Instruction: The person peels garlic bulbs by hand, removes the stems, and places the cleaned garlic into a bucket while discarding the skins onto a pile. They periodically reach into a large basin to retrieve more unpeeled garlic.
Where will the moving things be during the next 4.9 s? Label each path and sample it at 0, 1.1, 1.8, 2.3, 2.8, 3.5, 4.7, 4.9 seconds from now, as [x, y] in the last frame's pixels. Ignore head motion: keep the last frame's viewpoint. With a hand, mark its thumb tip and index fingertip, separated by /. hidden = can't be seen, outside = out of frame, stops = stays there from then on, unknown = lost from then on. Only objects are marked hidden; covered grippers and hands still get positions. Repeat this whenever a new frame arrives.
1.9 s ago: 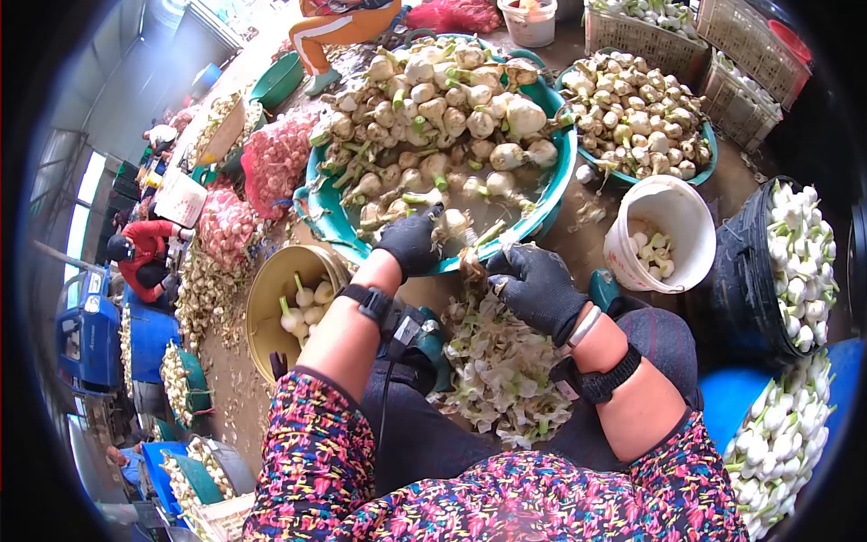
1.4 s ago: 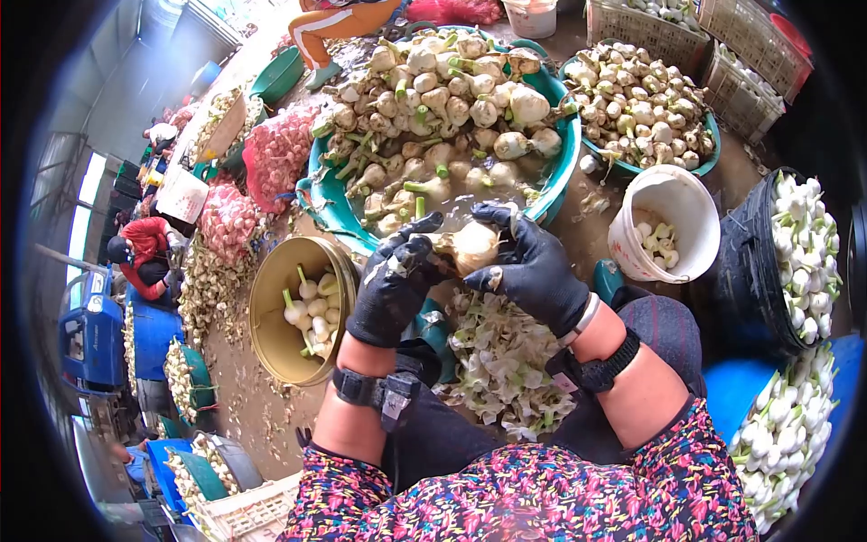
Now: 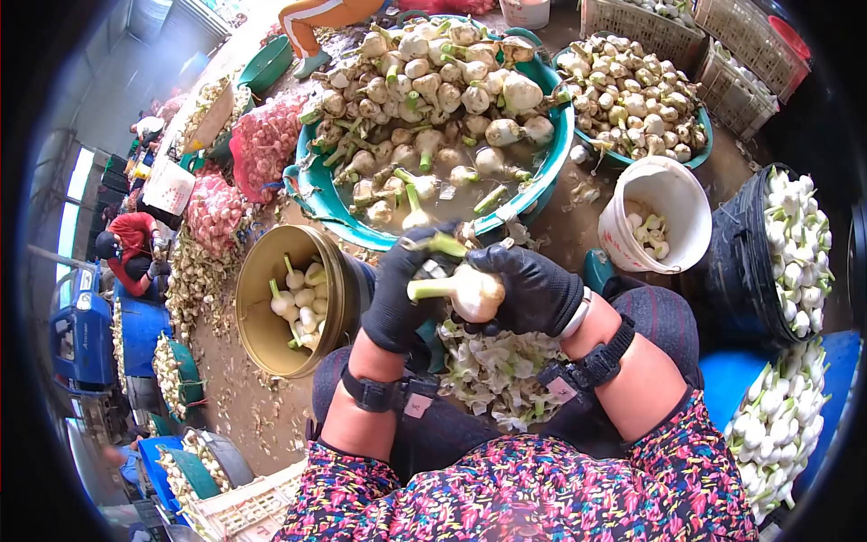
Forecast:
large garlic bulb with stem: [475, 293] [440, 258] [307, 283] hidden hidden hidden hidden hidden
small garlic bulb: hidden hidden hidden hidden hidden hidden [499, 199] [489, 227]
left hand: [448, 262]/[454, 238] [438, 268]/[436, 237] [273, 269]/[282, 262] [473, 223]/[476, 195] [523, 203]/[532, 201] [494, 290]/[490, 236] [476, 200]/[487, 189] [475, 231]/[476, 224]
right hand: [481, 249]/[452, 268] [470, 270]/[480, 246] [478, 245]/[469, 225] [522, 335]/[502, 324] [550, 218]/[552, 204] [487, 303]/[470, 277] [509, 230]/[516, 182] [484, 255]/[478, 207]

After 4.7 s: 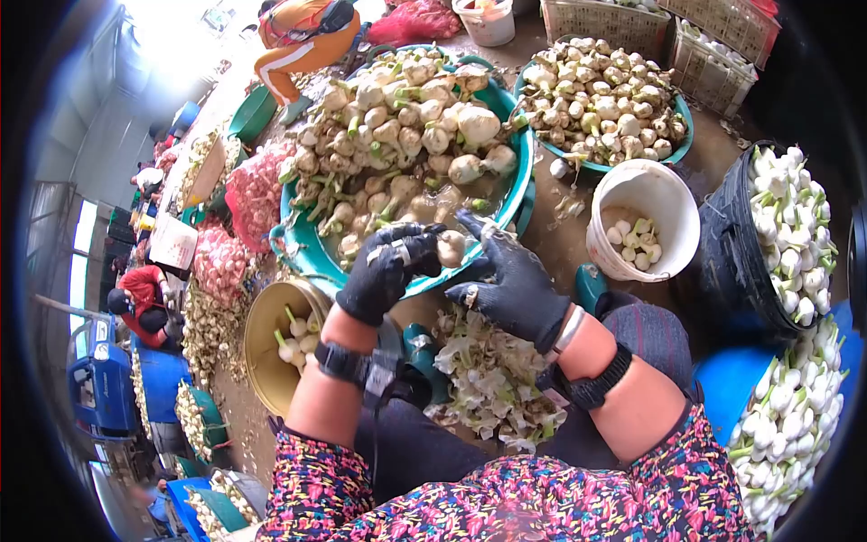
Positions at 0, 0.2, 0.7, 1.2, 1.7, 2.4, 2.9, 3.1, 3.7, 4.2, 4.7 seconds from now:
small garlic bulb: [451, 248] [439, 280] [432, 286] [438, 312] [431, 313] [429, 300] [442, 303] [424, 306] [407, 285] [413, 276] [432, 277]
left hand: [428, 252]/[439, 239] [427, 285]/[430, 276] [414, 306]/[422, 278] [407, 314]/[418, 293] [393, 311]/[403, 290] [414, 324]/[412, 293] [417, 325]/[416, 294] [387, 312]/[391, 272] [392, 307]/[397, 292] [415, 298]/[413, 270] [427, 306]/[412, 261]
right hand: [457, 281]/[462, 232] [434, 309]/[424, 264] [433, 291]/[426, 268] [441, 276]/[422, 292] [429, 287]/[416, 309] [427, 315]/[422, 285] [427, 306]/[429, 287] [424, 307]/[420, 291] [452, 327]/[443, 304] [464, 294]/[448, 277] [442, 286]/[443, 270]

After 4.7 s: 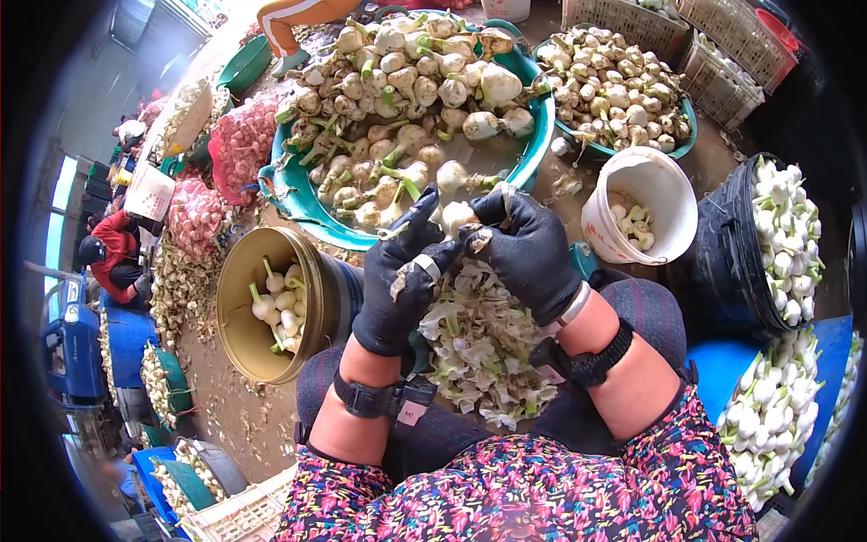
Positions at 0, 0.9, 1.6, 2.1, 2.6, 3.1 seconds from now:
small garlic bulb: [458, 220] [459, 228] [452, 225] [457, 242] hidden hidden
garlic bulb with long green stem: [421, 214] [421, 214] [421, 214] [421, 214] [428, 208] [459, 237]
left hand: [452, 249]/[438, 199] [467, 256]/[453, 207] [461, 258]/[451, 207] [445, 261]/[451, 218] [408, 203]/[428, 186] [422, 241]/[431, 226]
right hand: [467, 231]/[468, 214] [483, 228]/[474, 208] [475, 222]/[470, 206] [472, 272]/[459, 221] [549, 188]/[564, 162] [453, 265]/[450, 204]

